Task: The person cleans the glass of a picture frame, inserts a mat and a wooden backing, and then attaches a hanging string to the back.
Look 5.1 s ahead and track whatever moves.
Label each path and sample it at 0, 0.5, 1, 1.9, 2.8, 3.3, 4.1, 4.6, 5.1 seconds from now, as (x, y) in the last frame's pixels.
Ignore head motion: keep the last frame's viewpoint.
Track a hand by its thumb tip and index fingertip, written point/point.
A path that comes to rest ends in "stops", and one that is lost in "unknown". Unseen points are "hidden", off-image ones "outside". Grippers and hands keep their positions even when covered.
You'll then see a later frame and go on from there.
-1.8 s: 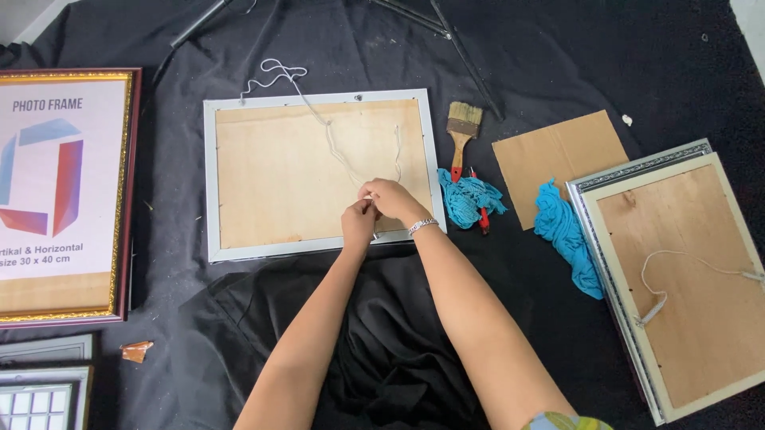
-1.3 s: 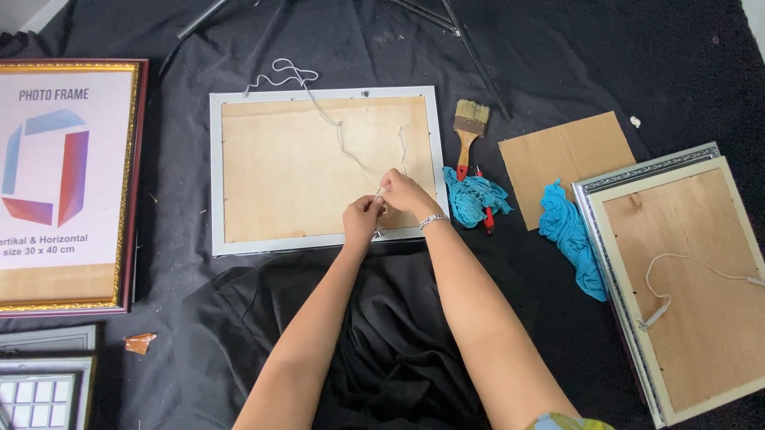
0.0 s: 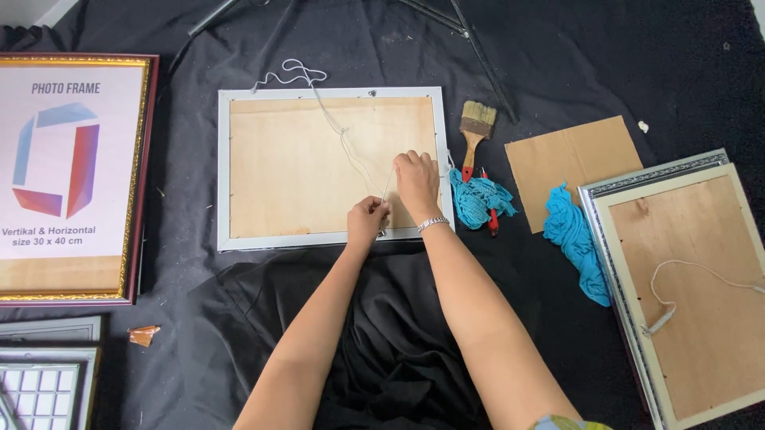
left hand: (387, 206)/(389, 208) (384, 208)/(384, 208) (383, 209)/(382, 206) (377, 210)/(375, 207) (371, 208)/(369, 208) (369, 210)/(369, 209) (369, 206)/(372, 209) stops
right hand: (398, 167)/(398, 169) (380, 200)/(380, 201) (385, 195)/(383, 197) (379, 214)/(376, 210) (370, 210)/(378, 220) (391, 199)/(394, 201) (375, 209)/(376, 211) (378, 201)/(378, 205) (379, 206)/(383, 208)

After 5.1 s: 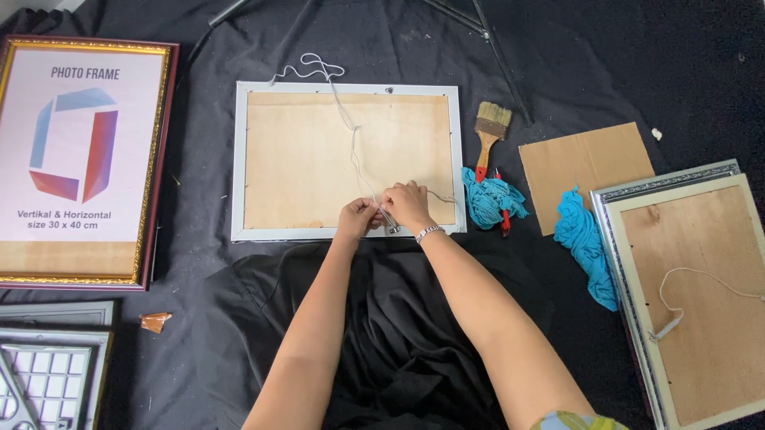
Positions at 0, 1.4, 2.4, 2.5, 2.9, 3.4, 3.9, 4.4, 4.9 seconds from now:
right hand: (384, 205)/(387, 207) (394, 190)/(401, 200) (384, 202)/(386, 206) (382, 204)/(385, 205) (384, 205)/(383, 206) (381, 228)/(384, 220) (373, 202)/(383, 214) (432, 179)/(431, 180) (386, 206)/(388, 210)

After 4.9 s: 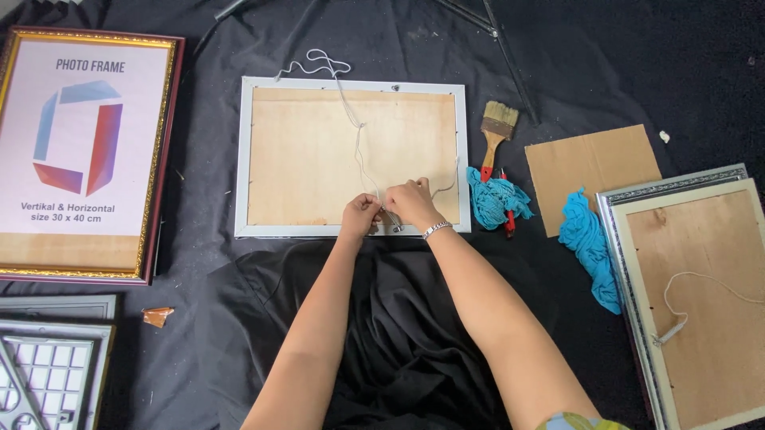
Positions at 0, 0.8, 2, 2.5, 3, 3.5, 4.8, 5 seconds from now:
right hand: (389, 207)/(391, 211) (386, 209)/(388, 206) (379, 201)/(396, 210) (380, 198)/(390, 207) (425, 185)/(428, 173) (387, 212)/(387, 211) (383, 225)/(387, 222) (387, 220)/(392, 219)

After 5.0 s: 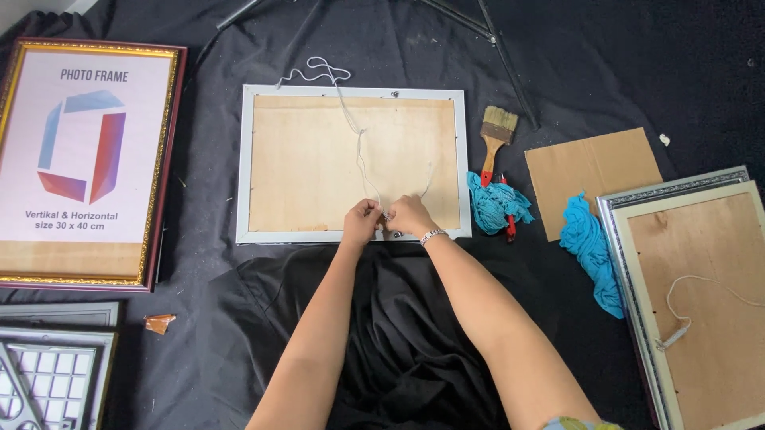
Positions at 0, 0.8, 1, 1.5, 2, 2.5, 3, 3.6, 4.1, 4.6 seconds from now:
right hand: (387, 225)/(393, 223) (383, 199)/(398, 214) (416, 195)/(422, 199) (387, 222)/(389, 220) (391, 211)/(392, 217) (391, 215)/(392, 216) (390, 214)/(393, 220) (384, 228)/(391, 226) (384, 219)/(397, 216) (391, 208)/(410, 214)

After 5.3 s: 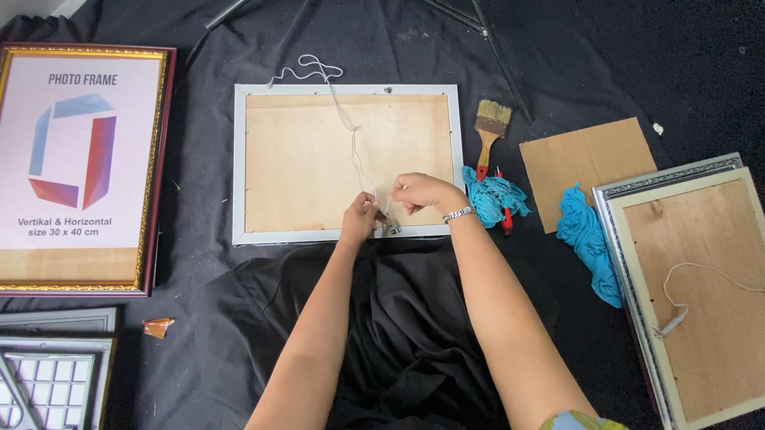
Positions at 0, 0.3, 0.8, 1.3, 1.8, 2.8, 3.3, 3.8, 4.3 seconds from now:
right hand: (388, 198)/(395, 200) (397, 199)/(402, 182) (382, 223)/(386, 214) (385, 213)/(386, 214) (386, 213)/(387, 214) (381, 216)/(391, 222) (408, 192)/(422, 197) (385, 220)/(388, 219) (389, 214)/(390, 213)

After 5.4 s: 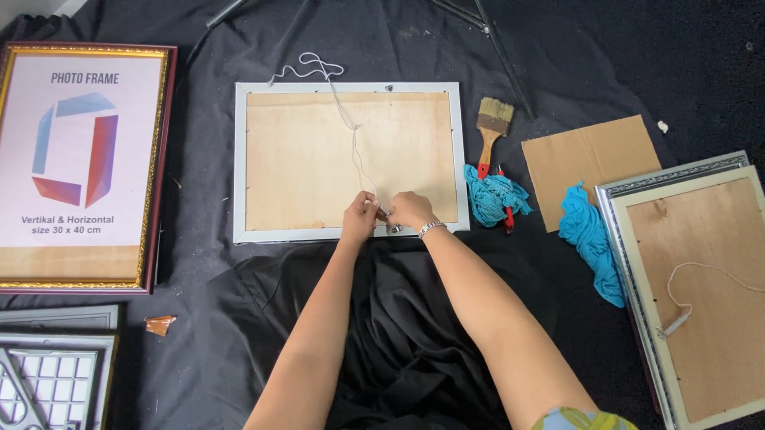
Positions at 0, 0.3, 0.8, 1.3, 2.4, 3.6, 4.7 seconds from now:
right hand: (391, 219)/(396, 220) (383, 213)/(395, 218) (384, 204)/(392, 211) (408, 192)/(415, 186) (390, 215)/(391, 212) (389, 227)/(393, 223) (400, 207)/(409, 205)

